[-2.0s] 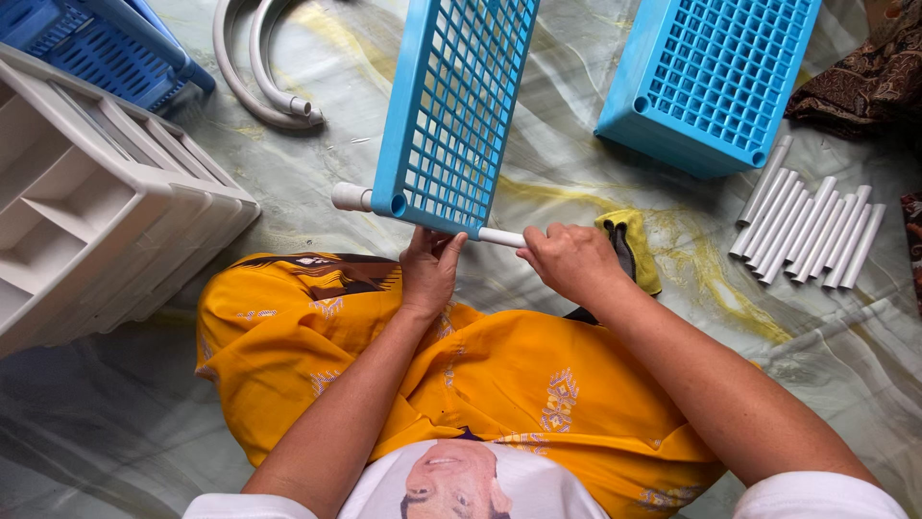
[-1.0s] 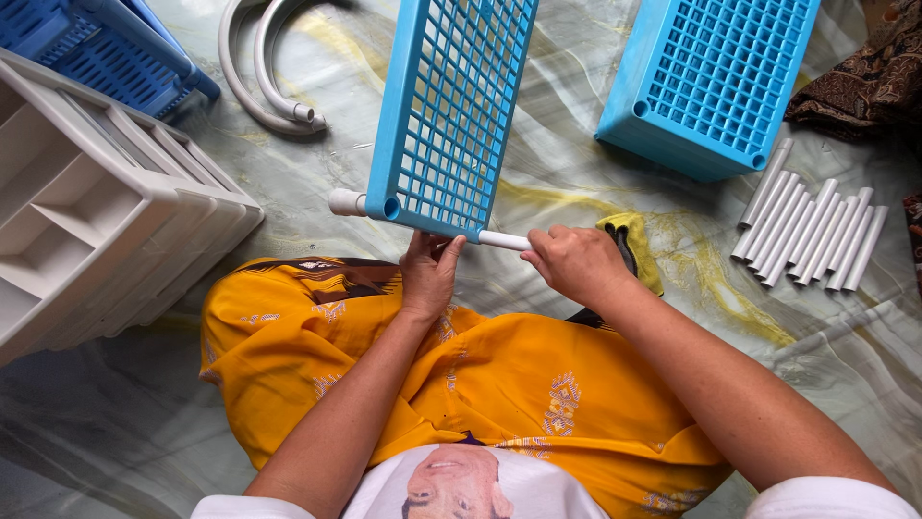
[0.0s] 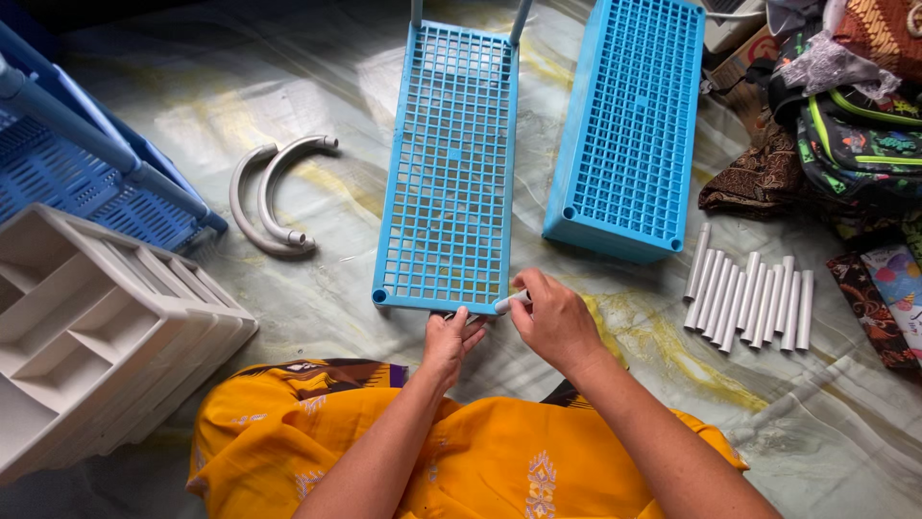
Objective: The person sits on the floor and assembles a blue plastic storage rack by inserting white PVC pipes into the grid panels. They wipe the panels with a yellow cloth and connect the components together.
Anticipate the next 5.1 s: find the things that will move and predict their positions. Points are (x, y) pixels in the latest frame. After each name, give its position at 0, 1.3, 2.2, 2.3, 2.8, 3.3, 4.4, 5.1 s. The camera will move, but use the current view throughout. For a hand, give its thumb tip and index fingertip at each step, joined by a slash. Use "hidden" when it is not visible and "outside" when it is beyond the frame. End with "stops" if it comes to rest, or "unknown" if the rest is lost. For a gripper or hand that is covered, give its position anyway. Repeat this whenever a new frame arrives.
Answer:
white PVC pipe: (697, 261) (688, 261) (659, 275) (648, 270) (564, 304) (508, 352) (493, 367) (483, 380)
yellow and black cloth: (604, 332) (604, 332) (604, 332) (604, 332) (573, 341) (524, 353) (510, 374) (509, 382)
left hand: (462, 308)/(464, 304) (601, 315)/(600, 319) (648, 296)/(640, 288) (638, 287)/(631, 279) (554, 309)/(560, 286) (486, 368)/(495, 349) (477, 384)/(481, 359) (455, 382)/(474, 397)
right hand: (514, 301)/(520, 286) (649, 308)/(662, 283) (640, 325)/(641, 309) (629, 321)/(631, 305) (559, 333)/(559, 309) (516, 362)/(524, 325) (514, 331)/(484, 330) (511, 338)/(489, 339)

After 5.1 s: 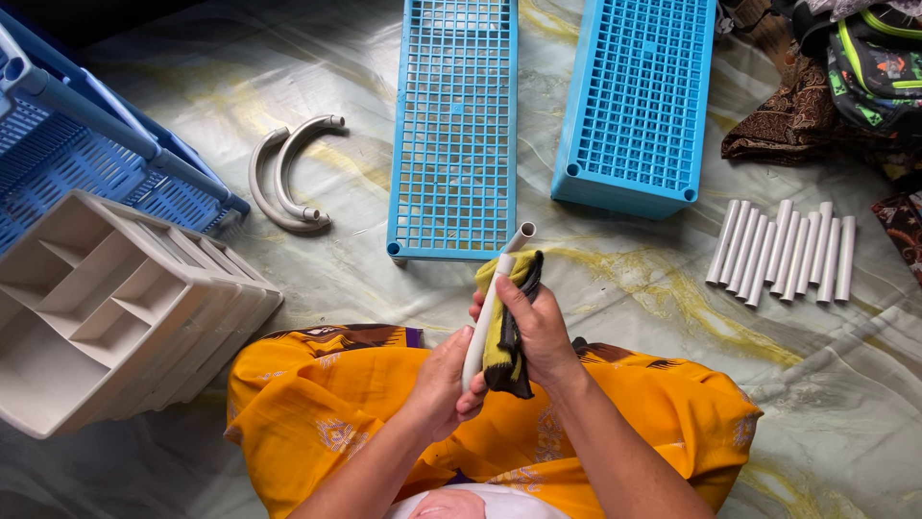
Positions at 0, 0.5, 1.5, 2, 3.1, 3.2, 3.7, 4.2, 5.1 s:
white PVC pipe: (486, 323) (470, 320) (470, 310) (482, 322) (479, 341) (478, 343) (459, 321) (447, 320) (453, 327)
yellow and black cloth: (509, 320) (473, 320) (498, 310) (511, 307) (513, 312) (513, 312) (481, 311) (460, 312) (483, 318)
left hand: (463, 330)/(482, 344) (454, 325)/(477, 322) (470, 325)/(458, 286) (475, 332)/(489, 310) (470, 328)/(490, 333) (468, 327)/(490, 333) (445, 302)/(462, 296) (428, 296)/(451, 293) (450, 302)/(451, 270)
right hand: (507, 277)/(489, 284) (480, 329)/(485, 280) (485, 291)/(501, 274) (497, 276)/(506, 266) (500, 274)/(493, 270) (495, 282)/(493, 270) (462, 312)/(483, 285) (457, 317)/(471, 287) (480, 331)/(487, 300)

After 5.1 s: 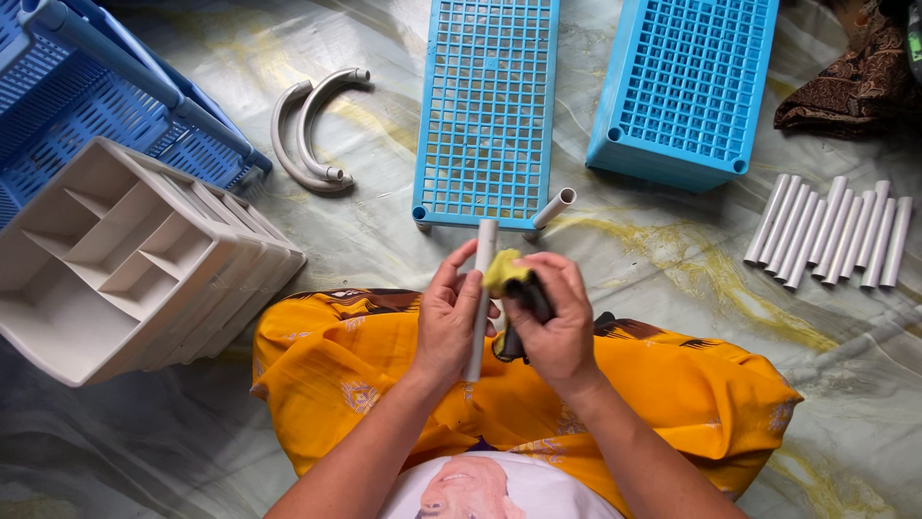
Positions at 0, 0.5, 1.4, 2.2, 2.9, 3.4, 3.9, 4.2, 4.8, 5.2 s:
white PVC pipe: (478, 300) (494, 328) (489, 329) (474, 282) (485, 327) (487, 326) (482, 312) (478, 297) (467, 254) (486, 262)
yellow and black cloth: (514, 293) (523, 281) (504, 310) (509, 318) (512, 277) (508, 289) (508, 295) (509, 310) (636, 248) (625, 275)
left hand: (477, 275)/(479, 242) (496, 298)/(502, 268) (483, 300)/(501, 289) (469, 266)/(473, 244) (485, 290)/(497, 272) (487, 292)/(505, 273) (473, 270)/(486, 250) (479, 266)/(476, 242) (438, 241)/(440, 231) (455, 248)/(458, 244)
right hand: (507, 305)/(517, 274) (516, 294)/(521, 262) (499, 317)/(504, 285) (484, 330)/(506, 293) (508, 290)/(509, 256) (503, 309)/(504, 268) (487, 299)/(501, 268) (477, 320)/(492, 289) (617, 257)/(645, 229) (584, 259)/(583, 248)

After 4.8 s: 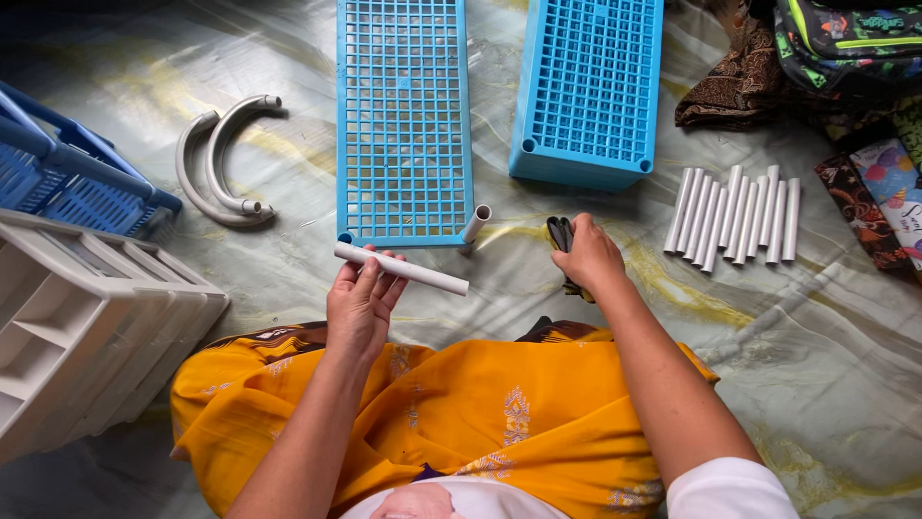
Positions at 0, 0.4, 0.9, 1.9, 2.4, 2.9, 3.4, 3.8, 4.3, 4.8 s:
blue flat grid panel: (403, 91) (403, 91) (403, 91) (403, 91) (380, 103) (376, 112) (385, 113) (386, 116) (395, 118) (395, 121)
white PVC pipe: (475, 223) (475, 223) (475, 223) (475, 223) (486, 252) (475, 262) (462, 273) stops
white PVC pipe: (402, 270) (422, 275) (433, 269) (450, 257) (458, 268) (466, 263) (488, 256) (486, 256) (489, 259) (480, 259)
yellow and black cloth: (565, 248) (539, 272) stops
left hand: (370, 260)/(372, 249) (389, 265)/(394, 260) (349, 257)/(362, 243) (373, 244)/(338, 229) (375, 262)/(347, 249) (406, 268)/(367, 243) (425, 277)/(384, 241) (427, 279)/(380, 220) (431, 288)/(406, 223) (431, 286)/(405, 223)
right hand: (551, 257)/(575, 227) (517, 263)/(518, 252) (458, 279)/(452, 278) (483, 268)/(480, 261) (488, 279)/(483, 265) (505, 267)/(496, 254) (526, 255)/(516, 243) (523, 260)/(515, 243) (509, 270)/(507, 244) (486, 267)/(488, 249)

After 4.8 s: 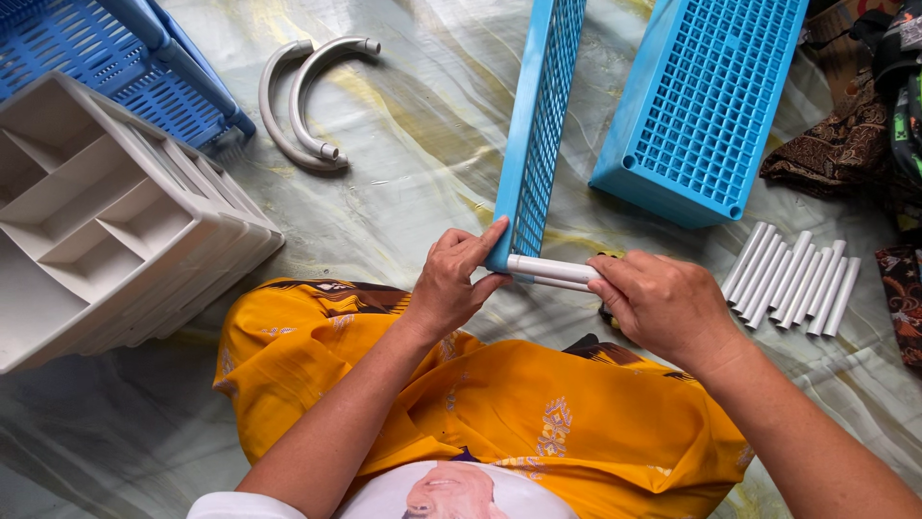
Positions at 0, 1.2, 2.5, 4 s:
blue flat grid panel: (543, 108) (485, 98) (492, 88) (498, 62)
white PVC pipe: (583, 274) (549, 278) (526, 277) (525, 271)
left hand: (506, 284)/(506, 215) (475, 294)/(485, 234) (470, 291)/(463, 261) (499, 239)/(461, 222)
right hand: (590, 284)/(593, 266) (545, 296)/(550, 270) (517, 289)/(546, 283) (515, 274)/(532, 260)

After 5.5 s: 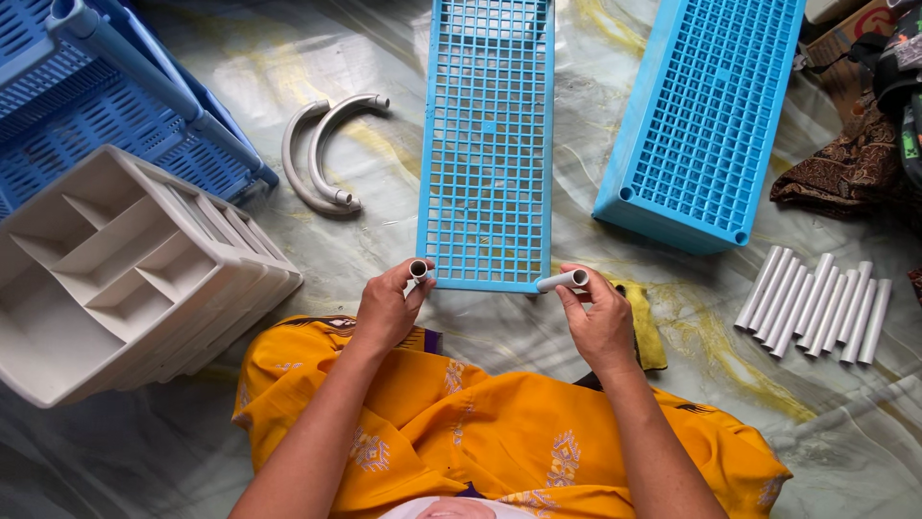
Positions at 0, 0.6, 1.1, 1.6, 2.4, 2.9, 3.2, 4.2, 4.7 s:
blue flat grid panel: (488, 133) (488, 135) (500, 133) (501, 135) (501, 134) (506, 128) (499, 121) (401, 86) (407, 81)
white PVC pipe: (562, 281) (557, 280) (544, 283) (545, 281) (543, 279) (534, 273) (530, 271) (439, 237) (428, 234)
white PVC pipe: (419, 274) (417, 271) (405, 255) (405, 251) (403, 248) (395, 240) (388, 239) (290, 215) (282, 208)
left hand: (432, 280)/(429, 263) (431, 279)/(428, 265) (418, 264)/(416, 251) (420, 263)/(417, 250) (423, 253)/(418, 244) (418, 258)/(387, 252) (455, 264)/(457, 271) (372, 233)/(379, 236) (452, 274)/(457, 278)
right hand: (558, 286)/(564, 266) (553, 289)/(560, 267) (539, 291)/(548, 272) (539, 292)/(548, 272) (540, 290)/(546, 266) (571, 291)/(578, 271) (583, 273)/(581, 263) (442, 225)/(452, 198) (559, 221)/(562, 211)

